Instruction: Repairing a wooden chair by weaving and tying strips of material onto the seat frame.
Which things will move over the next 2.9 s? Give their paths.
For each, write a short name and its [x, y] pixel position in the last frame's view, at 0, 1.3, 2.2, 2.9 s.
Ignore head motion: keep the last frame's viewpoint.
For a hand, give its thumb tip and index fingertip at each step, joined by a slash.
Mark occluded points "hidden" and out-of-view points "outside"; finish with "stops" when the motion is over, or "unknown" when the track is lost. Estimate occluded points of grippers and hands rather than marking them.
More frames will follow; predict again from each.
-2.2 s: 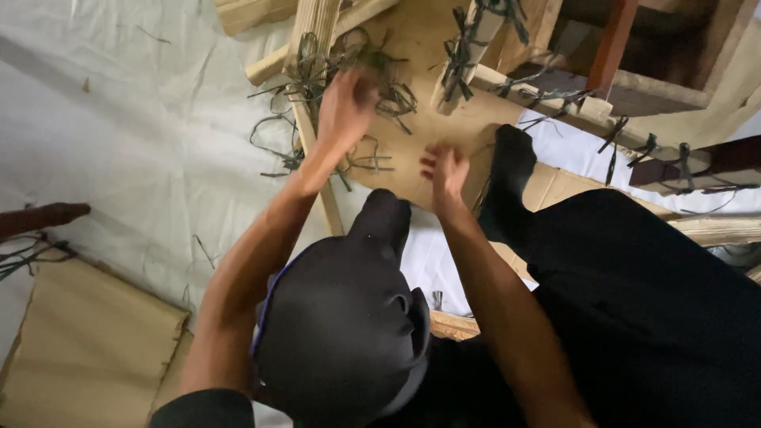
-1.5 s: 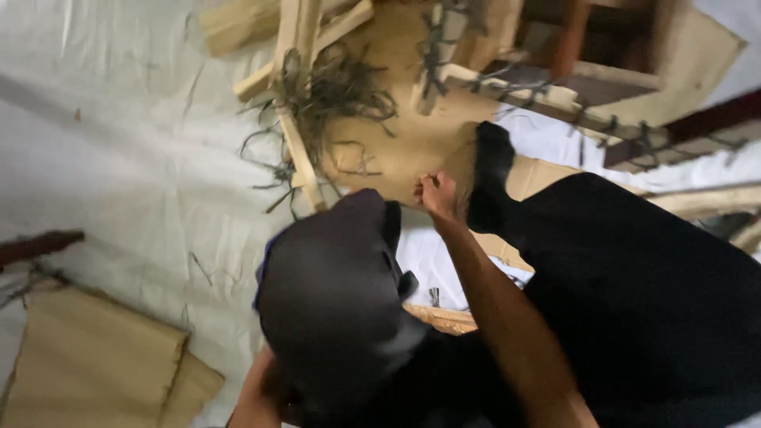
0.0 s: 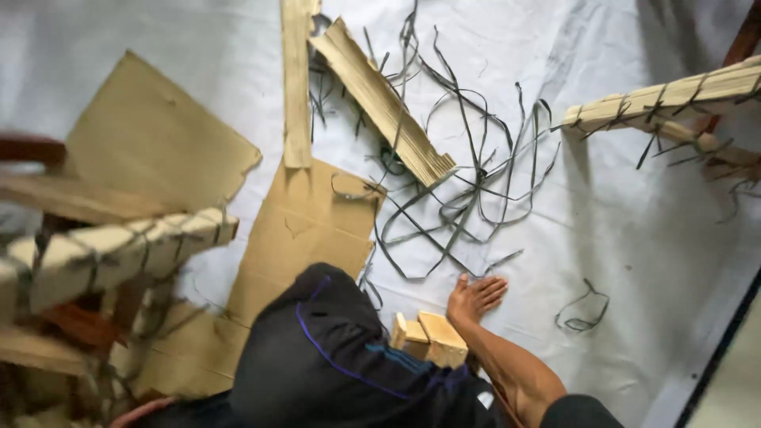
left hand: [176, 401]/[185, 388] outside outside outside

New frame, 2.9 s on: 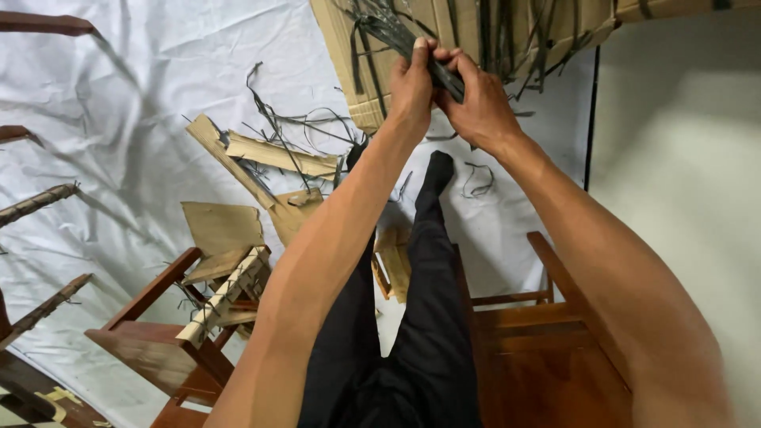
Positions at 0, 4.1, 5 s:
bundle of dark plastic strips: [419, 53] [393, 122] [266, 216]
left hand: [420, 38]/[433, 44] [399, 109]/[406, 121] [261, 194]/[278, 196]
right hand: [431, 89]/[440, 59] outside [276, 232]/[284, 217]

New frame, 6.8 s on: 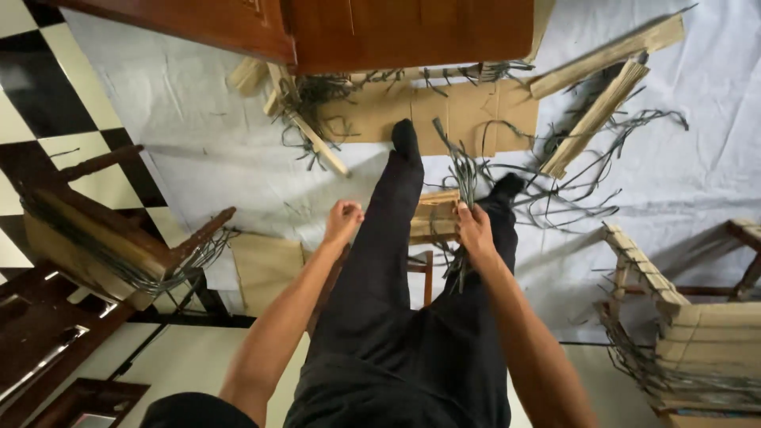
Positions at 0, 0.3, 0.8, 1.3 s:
bundle of dark plastic strips: [466, 200] [456, 177] [418, 150] hidden
left hand: [360, 203]/[359, 203] [375, 232]/[366, 232] [360, 175]/[354, 172] [374, 127]/[371, 127]
right hand: [462, 203]/[458, 213] [457, 188]/[466, 194] [427, 157]/[436, 152] [397, 102]/[400, 95]

